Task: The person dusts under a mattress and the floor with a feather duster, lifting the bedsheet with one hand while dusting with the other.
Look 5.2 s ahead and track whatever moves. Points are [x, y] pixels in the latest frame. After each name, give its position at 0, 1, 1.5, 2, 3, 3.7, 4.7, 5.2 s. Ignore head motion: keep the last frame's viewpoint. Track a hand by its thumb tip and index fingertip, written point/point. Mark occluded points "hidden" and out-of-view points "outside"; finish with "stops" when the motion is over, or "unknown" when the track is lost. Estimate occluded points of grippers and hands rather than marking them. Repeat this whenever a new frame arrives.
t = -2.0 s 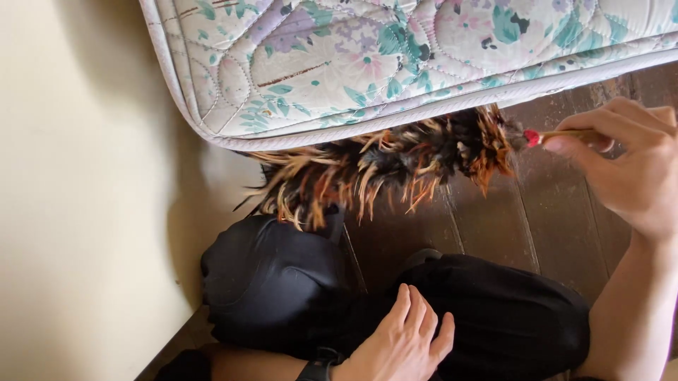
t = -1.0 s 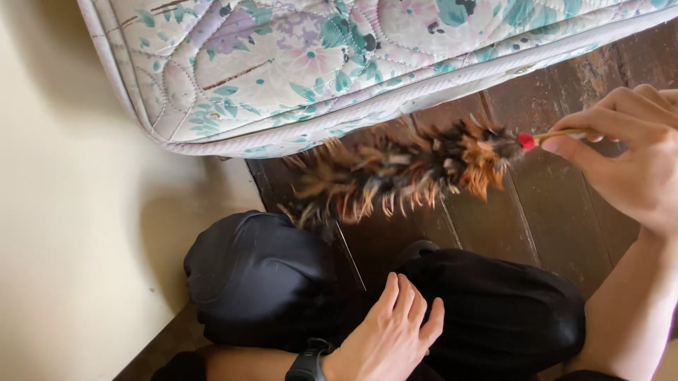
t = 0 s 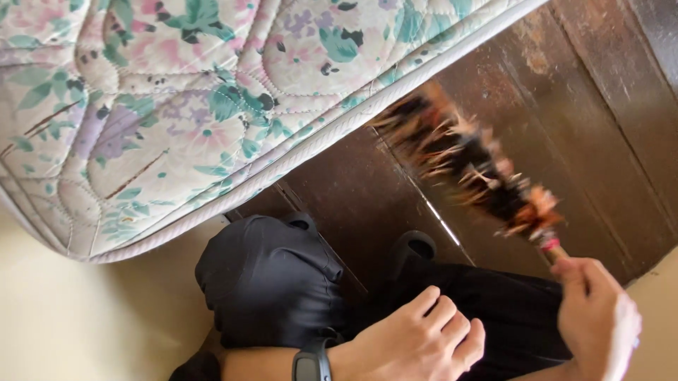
feather duster: [475, 169] [297, 189] [377, 192] [403, 129] [377, 183] [451, 122] [427, 117] [443, 117]
left hand: [469, 365]/[472, 326] [441, 337]/[452, 302] [411, 304]/[429, 271] [419, 295]/[425, 266] [422, 309]/[432, 273] [434, 315]/[446, 277] [464, 303]/[478, 269] [459, 304]/[469, 264]
right hand: [559, 262]/[557, 267] [300, 227]/[303, 225] [309, 207]/[306, 204] [311, 187]/[310, 184] [318, 186]/[313, 184] [346, 172]/[344, 169] [309, 182]/[306, 179] [329, 166]/[326, 161]

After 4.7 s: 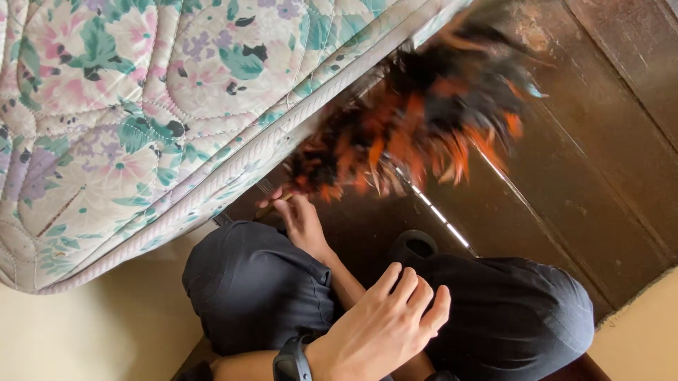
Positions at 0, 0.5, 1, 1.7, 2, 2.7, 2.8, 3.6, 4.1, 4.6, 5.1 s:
feather duster: [397, 122] [414, 120] [377, 107] [335, 132] [369, 120] [362, 118] [374, 113] [402, 101] [261, 175] [394, 98] [334, 130]
left hand: [428, 324]/[442, 287] [425, 325]/[434, 281] [427, 317]/[434, 278] stops
right hand: [281, 199]/[278, 196] [300, 181]/[298, 176] [267, 201]/[265, 198] [265, 216]/[264, 212] [275, 203]/[272, 202] [278, 200]/[279, 200] [288, 190]/[285, 187] [306, 177]/[303, 174] [290, 192]/[286, 191] [306, 177]/[300, 174] [285, 195]/[284, 189]

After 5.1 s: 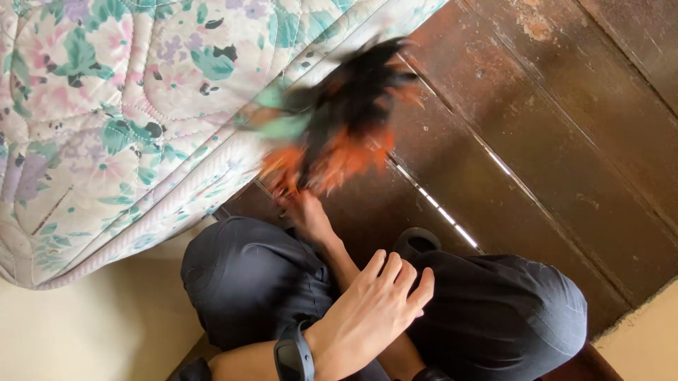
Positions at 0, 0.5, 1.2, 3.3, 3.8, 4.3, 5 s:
feather duster: [334, 127] [379, 107] [394, 80] [413, 110] [371, 104] [359, 96] [431, 108]
floral quilted mattress: [132, 111] [132, 111] [132, 111] [197, 139] [188, 140] [178, 140] [249, 98]
left hand: [416, 314]/[426, 269] [420, 317]/[430, 273] [419, 314]/[430, 270] [326, 25]/[308, 21] unknown
right hand: [287, 193]/[286, 187] [304, 182]/[301, 177] [325, 172]/[320, 168] [270, 207]/[266, 211] [286, 185]/[284, 189] [265, 197]/[262, 200] [286, 177]/[292, 170]

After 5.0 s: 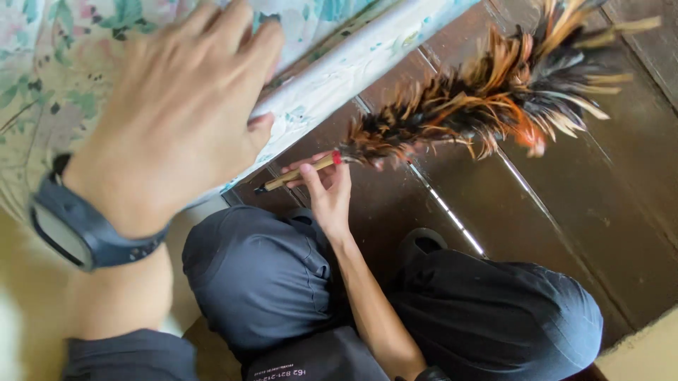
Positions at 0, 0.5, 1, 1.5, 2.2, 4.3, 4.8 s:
feather duster: [461, 106] [375, 123] [338, 150] [222, 155] [154, 229] [275, 127] [412, 133]
floral quilted mattress: [286, 74] [238, 72] [212, 101] [299, 64] [235, 102] [156, 148] [237, 121]
left hand: [267, 114]/[259, 53] [219, 178]/[185, 134] [133, 195]/[121, 200] [79, 215]/[100, 168] [123, 185]/[118, 174] [225, 94]/[219, 89] [233, 104]/[235, 89]
right hand: [306, 164]/[312, 158] [239, 216]/[238, 212] [222, 248]/[219, 245] [234, 250]/[233, 248] [242, 250]/[240, 246] [248, 219]/[248, 220] [276, 189]/[270, 191]

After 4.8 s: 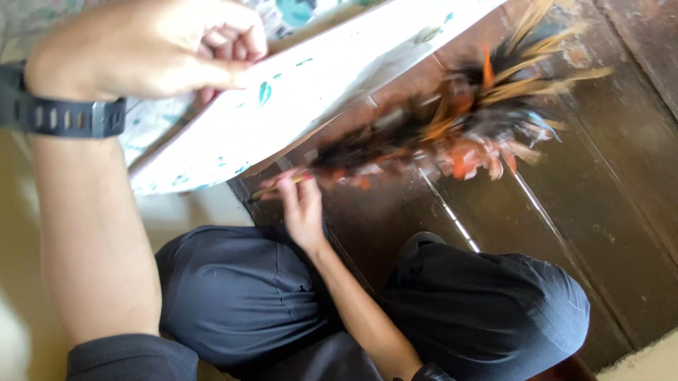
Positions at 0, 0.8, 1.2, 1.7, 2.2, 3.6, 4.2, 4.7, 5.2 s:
feather duster: [424, 132] [425, 136] [381, 108] [339, 92] [437, 99] [470, 110] [455, 72] [371, 64] [567, 41]
floral quilted mattress: [249, 111] [240, 117] [266, 104] [217, 116] [246, 79] [317, 51] outside outside outside
left hand: [257, 79]/[259, 66] [260, 88]/[251, 82] [263, 100]/[250, 88] [308, 20]/outside [338, 30]/[334, 29] outside outside outside outside
right hand: [285, 179]/[278, 181] [282, 184]/[277, 183] [288, 176]/[284, 178] [263, 193]/[263, 194] [329, 163]/[325, 165] [358, 152]/[352, 153] [369, 146]/[366, 147] [374, 146]/[365, 149] [431, 117]/[426, 118]

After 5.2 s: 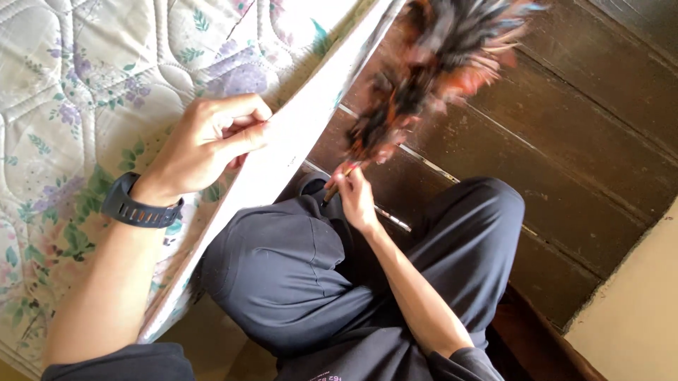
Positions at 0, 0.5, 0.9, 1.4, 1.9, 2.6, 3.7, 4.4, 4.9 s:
feather duster: [413, 85] [379, 91] [299, 152] [378, 89] [358, 87] [318, 96] [359, 100] [366, 90] [348, 83]
floral quilted mattress: [132, 106] [139, 94] [128, 86] [144, 83] [143, 80] [139, 51] [157, 45] [165, 16] [152, 26]
left hand: [269, 129]/[265, 141] [266, 128]/[262, 139] [256, 130]/[254, 133] [273, 133]/[265, 137] [355, 67]/[344, 40] [316, 27]/[326, 15] [335, 38]/[328, 32] [336, 36]/[330, 32] [314, 42]/[320, 29]
right hand: [337, 177]/[334, 178] [332, 179]/[331, 180] [320, 205]/[315, 200] [337, 177]/[335, 180] [323, 186]/[325, 189] [328, 184]/[325, 182] [329, 190]/[329, 190] [337, 182]/[338, 182] [332, 183]/[334, 185]

